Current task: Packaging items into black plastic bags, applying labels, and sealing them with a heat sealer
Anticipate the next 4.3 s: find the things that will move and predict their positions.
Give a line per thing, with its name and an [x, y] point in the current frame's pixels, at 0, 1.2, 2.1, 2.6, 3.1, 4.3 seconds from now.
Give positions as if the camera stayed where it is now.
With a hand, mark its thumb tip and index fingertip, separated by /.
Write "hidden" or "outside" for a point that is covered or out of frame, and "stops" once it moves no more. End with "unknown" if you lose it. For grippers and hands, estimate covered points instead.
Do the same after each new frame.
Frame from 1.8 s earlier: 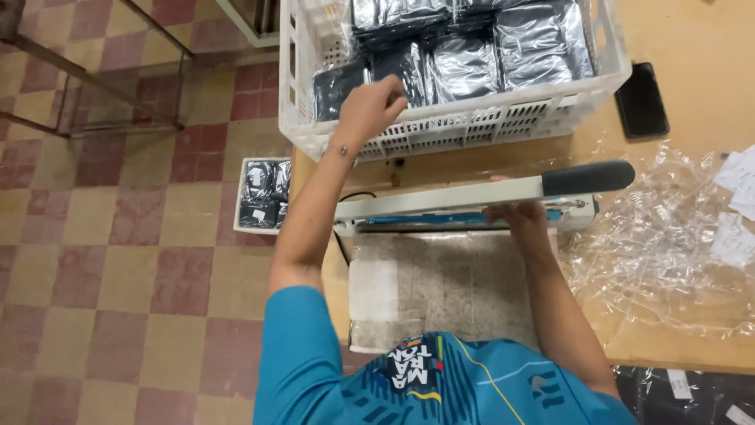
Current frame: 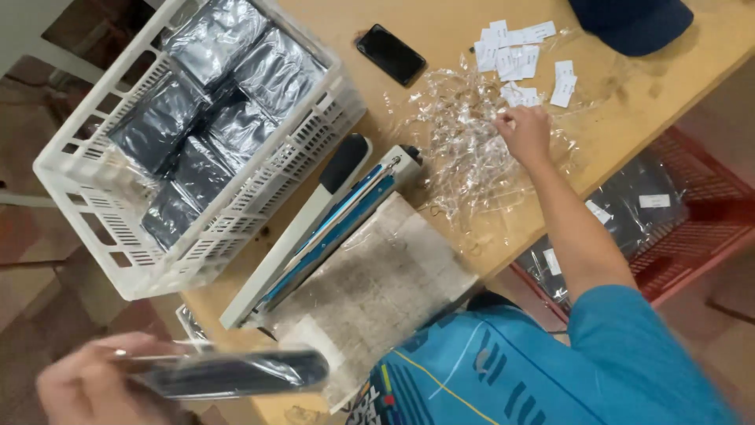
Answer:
black item in clear plastic bag: [230, 373] [395, 316] [387, 313] [390, 310] [394, 315] [387, 325]
small white paper label: [563, 92] [563, 92] [570, 97] [502, 178] [417, 282] [380, 314]
left hand: [99, 352]/[128, 353] [315, 309]/[322, 310] [305, 303]/[314, 304] [409, 279]/[391, 272] [388, 297]/[379, 291] [340, 285]/[340, 284]
right hand: [495, 118]/[498, 122] [502, 51]/[501, 54] [566, 95]/[577, 86] [497, 185]/[493, 150] [411, 270]/[403, 257] [341, 277]/[359, 290]

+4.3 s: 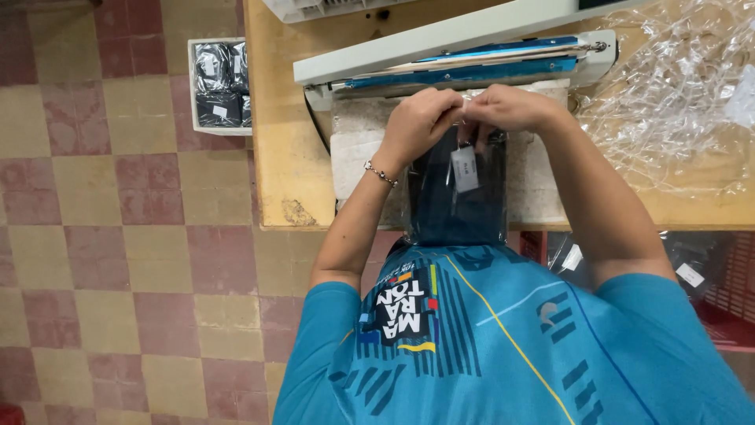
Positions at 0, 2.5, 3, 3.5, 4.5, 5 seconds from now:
black item in clear plastic bag: [460, 183] [455, 170] [455, 170] [455, 170] [439, 156] [442, 135]
left hand: [461, 109]/[459, 108] [213, 352]/[222, 347] [231, 335]/[257, 323] [394, 129]/[381, 130] [377, 89]/[374, 97] [382, 72]/[374, 83]
right hand: [459, 105]/[460, 132] outside/[754, 217] unknown

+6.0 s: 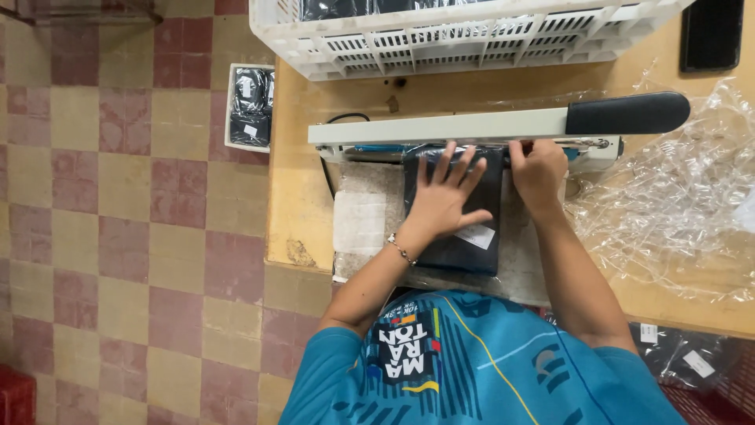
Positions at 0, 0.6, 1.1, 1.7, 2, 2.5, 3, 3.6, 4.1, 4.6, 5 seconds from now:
black item in clear plastic bag: [452, 209] [453, 217] [449, 320] [450, 231] [450, 215] stops
small white paper label: [475, 234] [469, 238] [463, 250] [457, 264] [458, 248] [460, 246] [464, 245] [466, 248] stops
heat sealer lever with black handle: [500, 124] [500, 124] [500, 124] [500, 124] [500, 124] [500, 124] [500, 124] [489, 132] [470, 139] [470, 141] [477, 138]
left hand: [490, 215]/[480, 160] [421, 155]/[417, 150] [365, 318]/[352, 323] [401, 166]/[396, 167] [405, 151]/[395, 156] [406, 150]/[395, 156] [499, 216]/[490, 170] stops
right hand: [514, 142]/[525, 149] [513, 162]/[522, 167] [561, 350]/[571, 367] [515, 164]/[521, 162] [515, 149]/[516, 145] [516, 142]/[518, 144] [516, 140]/[522, 148] [468, 110]/[504, 114] [476, 122]/[499, 124] [475, 122]/[496, 120] [477, 116]/[501, 115]

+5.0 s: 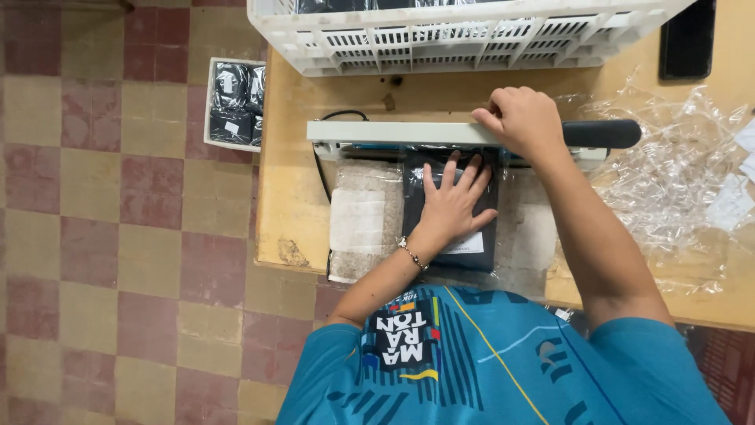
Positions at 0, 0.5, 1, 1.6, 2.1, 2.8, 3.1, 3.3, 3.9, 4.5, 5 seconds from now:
left hand: [494, 212]/[489, 168] [485, 218]/[481, 178] [412, 243]/[402, 246] [423, 210]/[415, 202] [438, 199]/[433, 180] [443, 195]/[432, 186] [442, 196]/[431, 188] [443, 194]/[431, 189] [441, 193]/[433, 188] [447, 197]/[442, 186] [456, 198]/[449, 189]
right hand: [474, 112]/[497, 111] [468, 122]/[493, 121] [466, 128]/[494, 124] [469, 131]/[496, 125] [469, 126]/[493, 122] stops

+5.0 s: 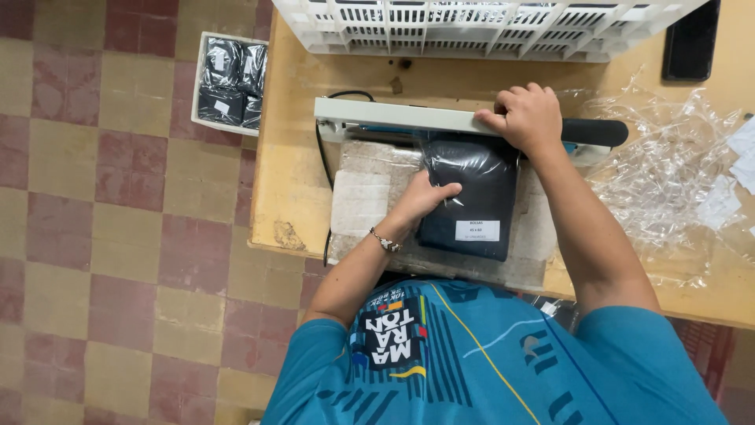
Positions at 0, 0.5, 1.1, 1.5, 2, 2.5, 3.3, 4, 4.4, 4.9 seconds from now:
black item in clear plastic bag: [467, 197] [467, 198] [466, 199] [464, 198] [464, 198] [469, 193] [481, 235] [471, 256] [477, 245] [479, 246]
small white paper label: [478, 230] [476, 230] [476, 230] [470, 228] [472, 228] [474, 232] [502, 270] [520, 243] [513, 250] [514, 250]
heat sealer lever with black handle: [472, 120] [472, 121] [472, 122] [472, 120] [473, 117] [503, 116] [514, 111] stops
left hand: [466, 185]/[458, 176] [465, 183]/[459, 174] [458, 186]/[458, 173] [452, 183]/[452, 170] [456, 189]/[454, 175] [454, 197]/[451, 178] [434, 200]/[439, 184] [414, 210]/[405, 206] [419, 189]/[413, 194] [412, 197]/[403, 202]
right hand: [475, 113]/[500, 112] [474, 116]/[501, 112] [471, 118]/[503, 107] [472, 117]/[504, 106] [474, 115]/[504, 104] [504, 91]/[514, 96] [508, 181]/[503, 175] [428, 202]/[425, 184] [411, 237]/[421, 202] [412, 239]/[425, 196]

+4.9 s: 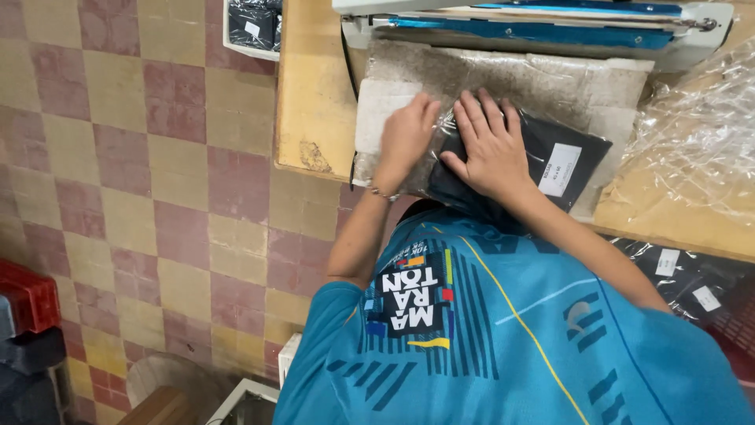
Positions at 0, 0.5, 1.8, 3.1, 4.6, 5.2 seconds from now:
black item in clear plastic bag: [517, 165] [493, 164] [499, 113] stops
small white paper label: [559, 169] [543, 187] [502, 156] stops
heat sealer lever with black handle: outside outside outside [530, 18] [531, 19] [524, 20]
left hand: [442, 107]/[432, 115] [416, 142]/[412, 150] [477, 46]/[458, 55] [541, 128]/[551, 66] [449, 89]/[443, 102] [497, 81]/[471, 81]
right hand: [437, 155]/[456, 104] [489, 81]/[484, 79] [587, 22]/[596, 48] outside [532, 3]/outside [529, 3]/outside

